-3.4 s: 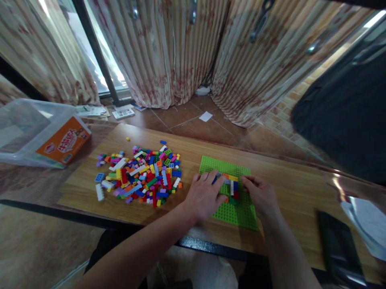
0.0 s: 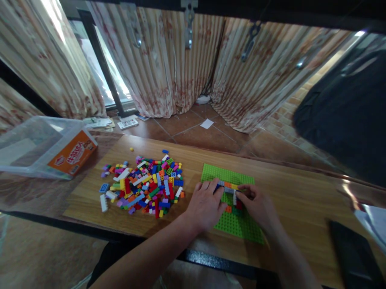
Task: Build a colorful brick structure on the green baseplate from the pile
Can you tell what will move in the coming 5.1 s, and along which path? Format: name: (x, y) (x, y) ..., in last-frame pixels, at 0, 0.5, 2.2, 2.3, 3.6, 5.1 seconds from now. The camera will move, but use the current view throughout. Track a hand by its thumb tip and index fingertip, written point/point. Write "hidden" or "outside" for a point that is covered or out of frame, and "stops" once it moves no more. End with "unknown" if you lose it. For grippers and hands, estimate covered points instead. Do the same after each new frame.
left hand: (227, 205)/(225, 191) (231, 208)/(226, 190) (147, 163)/(146, 165) (146, 164)/(146, 166) (209, 175)/(211, 178) (187, 185)/(196, 177)
right hand: (236, 192)/(237, 191) (237, 189)/(238, 188) (238, 195)/(238, 194) (237, 194)/(238, 194) (213, 187)/(211, 184) (195, 195)/(189, 196)

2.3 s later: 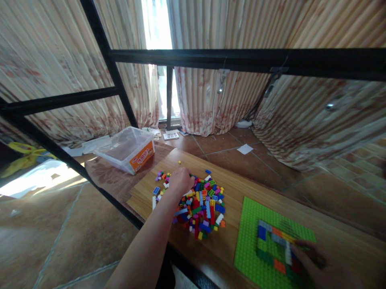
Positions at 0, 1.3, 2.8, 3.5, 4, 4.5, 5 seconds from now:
small white and yellow brick piece: hidden hidden (235, 208) (242, 212) (250, 218) (239, 205) hidden
small black brick: hidden (257, 221) hidden hidden hidden hidden (231, 207)
left hand: (191, 178)/(190, 179) (260, 211)/(261, 215) (231, 212)/(240, 207) (242, 216)/(248, 217) (254, 225)/(255, 222) (240, 209)/(245, 206) (221, 209)/(227, 209)
right hand: (292, 248)/(291, 248) (266, 227)/(262, 223) (240, 227)/(232, 226) (248, 219)/(247, 211) (259, 221)/(255, 217) (234, 225)/(232, 215) (240, 226)/(235, 217)

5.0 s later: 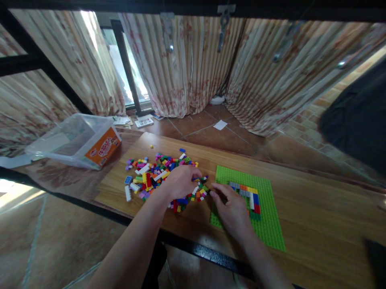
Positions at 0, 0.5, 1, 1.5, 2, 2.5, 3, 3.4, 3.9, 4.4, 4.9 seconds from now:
small lime green brick: hidden hidden hidden hidden hidden hidden (224, 181) (236, 184) (240, 191) stops
left hand: (195, 182)/(201, 181) (172, 162)/(179, 156) (171, 161)/(175, 164) unknown
right hand: (213, 192)/(209, 186) (214, 193)/(211, 189) (214, 194)/(211, 191) (214, 195)/(211, 192) (214, 195)/(210, 193) (214, 195)/(209, 193) (228, 189)/(229, 178) (237, 189)/(236, 180) (240, 195)/(238, 187) (239, 196)/(235, 186) (246, 190)/(244, 183)

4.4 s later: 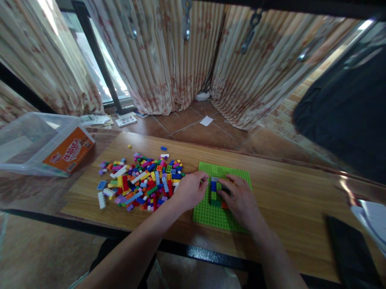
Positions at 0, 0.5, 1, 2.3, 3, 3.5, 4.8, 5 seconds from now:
left hand: (206, 182)/(210, 184) (209, 186)/(215, 183) (216, 197)/(218, 187) (214, 195)/(217, 189) (193, 167)/(197, 169) (167, 158)/(172, 161) (143, 166)/(149, 166) (141, 167)/(148, 166)
right hand: (220, 190)/(217, 182) (227, 184)/(225, 178) (223, 184)/(223, 177) (226, 182)/(225, 175) (210, 191)/(211, 183) stops

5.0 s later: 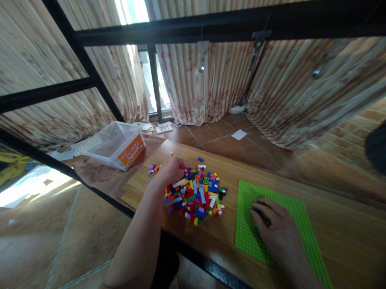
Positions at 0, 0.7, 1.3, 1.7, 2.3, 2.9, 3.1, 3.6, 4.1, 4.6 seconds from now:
dark green brick: hidden hidden hidden hidden hidden (210, 174) (246, 195) (273, 218) (273, 220) (267, 222)
left hand: (182, 172)/(187, 172) (194, 176)/(198, 176) (196, 174)/(196, 175) (190, 177)/(197, 173) (191, 177)/(194, 174) (211, 176)/(214, 174) (241, 194)/(246, 194) (268, 217)/(278, 219) (255, 211)/(263, 211) (255, 213)/(263, 213)
right hand: (253, 211)/(252, 207) (253, 211)/(251, 207) (253, 211)/(251, 207) (253, 211)/(251, 207) (253, 210)/(251, 207) (276, 207)/(270, 202) (289, 206)/(281, 202) (278, 224)/(270, 214) (277, 228)/(272, 220) (266, 227)/(266, 223)

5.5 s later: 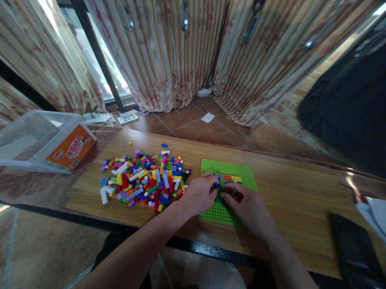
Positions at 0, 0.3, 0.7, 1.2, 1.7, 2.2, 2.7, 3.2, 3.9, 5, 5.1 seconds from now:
left hand: (214, 190)/(220, 187) (214, 190)/(220, 186) (214, 190)/(220, 187) (215, 190)/(220, 187) (217, 190)/(222, 187) (216, 189)/(221, 189) (216, 189)/(221, 188) (216, 189)/(220, 188) (218, 190)/(220, 186) (221, 195)/(220, 188) (220, 195)/(220, 188)
right hand: (222, 193)/(221, 189) (222, 193)/(220, 186) (221, 193)/(221, 186) (227, 192)/(223, 186) (228, 191)/(223, 187) (221, 192)/(221, 188) (224, 191)/(222, 186) (223, 191)/(221, 187) (227, 190)/(224, 184) (227, 185)/(226, 181) (227, 186)/(226, 181)

